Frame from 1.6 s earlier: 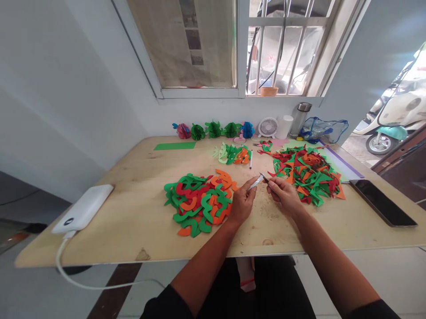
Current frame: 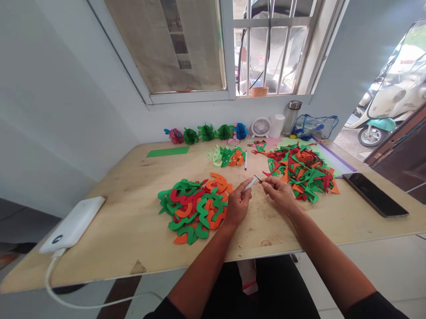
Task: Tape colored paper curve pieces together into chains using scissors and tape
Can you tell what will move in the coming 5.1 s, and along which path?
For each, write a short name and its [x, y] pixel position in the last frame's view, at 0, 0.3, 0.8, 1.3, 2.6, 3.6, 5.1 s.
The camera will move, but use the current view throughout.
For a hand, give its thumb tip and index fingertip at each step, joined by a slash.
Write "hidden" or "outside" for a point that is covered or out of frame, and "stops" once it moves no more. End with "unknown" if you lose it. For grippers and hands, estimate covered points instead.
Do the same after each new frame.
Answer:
left hand: [250, 190]/[252, 179] [249, 187]/[250, 179] [251, 188]/[251, 179] [251, 189]/[252, 180] [256, 195]/[259, 184] [253, 193]/[257, 186] [253, 189]/[255, 186]

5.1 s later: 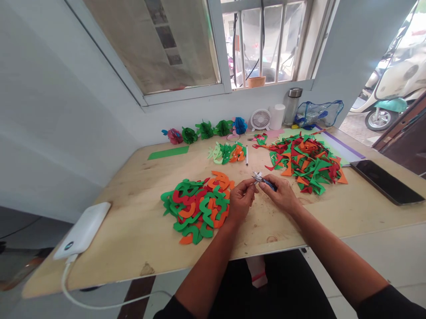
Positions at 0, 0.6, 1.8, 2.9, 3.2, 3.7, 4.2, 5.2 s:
left hand: [255, 185]/[258, 181] [255, 185]/[258, 181] [251, 184]/[252, 180] [251, 183]/[252, 177] [251, 183]/[252, 177] [250, 183]/[251, 176] [252, 183]/[252, 174] [251, 182]/[249, 179]

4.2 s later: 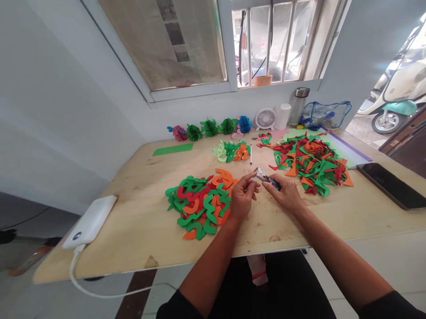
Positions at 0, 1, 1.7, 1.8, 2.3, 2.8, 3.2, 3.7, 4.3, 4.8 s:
thin white tape roll: [256, 176] [255, 176] [255, 177] [255, 176] [257, 176] [268, 173] [266, 178] stops
small blue-handled scissors: [270, 180] [268, 183] [269, 182] [268, 181] [273, 178] [281, 171] [275, 176] [265, 184] stops
left hand: [256, 182]/[257, 173] [256, 180]/[253, 178] [256, 181]/[254, 177] [256, 181]/[254, 177] [257, 183]/[257, 176] [283, 181]/[284, 178] [260, 175]/[260, 170] [250, 176]/[253, 173] [252, 179]/[253, 180] [249, 175]/[248, 176]
right hand: [264, 183]/[267, 186] [261, 186]/[264, 186] [263, 184]/[266, 186] [263, 184]/[266, 186] [269, 178]/[272, 182] [277, 173]/[279, 173] [270, 178]/[274, 178] [261, 188]/[264, 185] [260, 190]/[266, 190] [260, 190]/[266, 190]

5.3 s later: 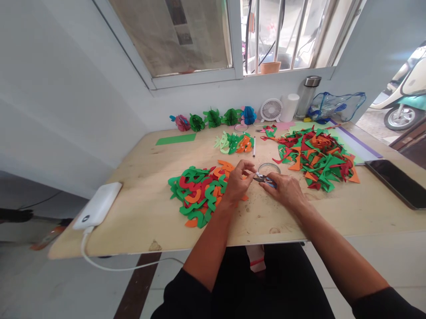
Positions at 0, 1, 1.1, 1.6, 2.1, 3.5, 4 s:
small blue-handled scissors: [266, 179] [264, 181] [264, 181] [265, 181] [269, 178] [289, 188] [289, 188]
left hand: [254, 174]/[254, 168] [254, 177]/[253, 158] [254, 177]/[255, 159] [253, 176]/[254, 158] [250, 171]/[246, 156] [207, 159]/[206, 152] [209, 160]/[207, 154]
right hand: [262, 183]/[268, 184] [260, 186]/[266, 186] [260, 186]/[266, 186] [261, 185]/[265, 185] [265, 180]/[271, 179] [255, 181]/[259, 186] [245, 176]/[246, 177]

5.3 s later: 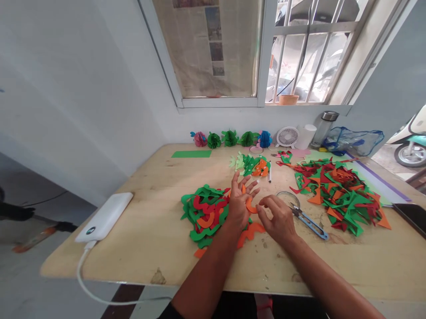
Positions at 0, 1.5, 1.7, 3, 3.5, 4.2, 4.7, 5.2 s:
orange curved paper piece: [251, 206] [251, 206] [251, 206] [267, 198] [269, 194] [268, 192] [265, 194] [264, 193]
left hand: [253, 195]/[239, 172] [265, 197]/[254, 174] [265, 200]/[253, 174] [252, 191]/[241, 174] [252, 187]/[249, 179] [261, 192]/[252, 179] [261, 191]/[250, 178] [255, 191]/[248, 179]
right hand: [260, 207]/[259, 209] [268, 198]/[270, 202] [270, 197]/[269, 201] [265, 201]/[266, 187] [271, 195]/[273, 186] [273, 194]/[273, 186] [269, 197]/[268, 187] [269, 199]/[268, 188]

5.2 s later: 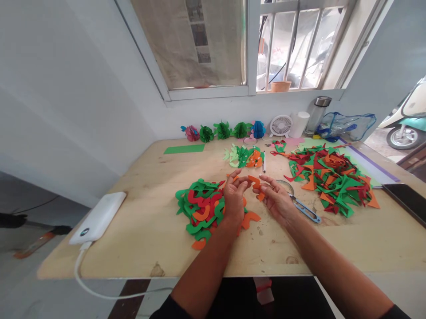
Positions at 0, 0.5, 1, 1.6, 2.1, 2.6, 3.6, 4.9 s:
orange curved paper piece: [256, 183] [259, 184] [256, 187] [253, 190] [250, 188] [242, 185] [250, 190] [256, 186]
left hand: [248, 182]/[240, 170] [244, 177]/[236, 170] [244, 180]/[231, 168] [245, 183]/[235, 165] [242, 182]/[232, 165] [246, 183]/[234, 166] [250, 184]/[238, 168] [254, 183]/[256, 186]

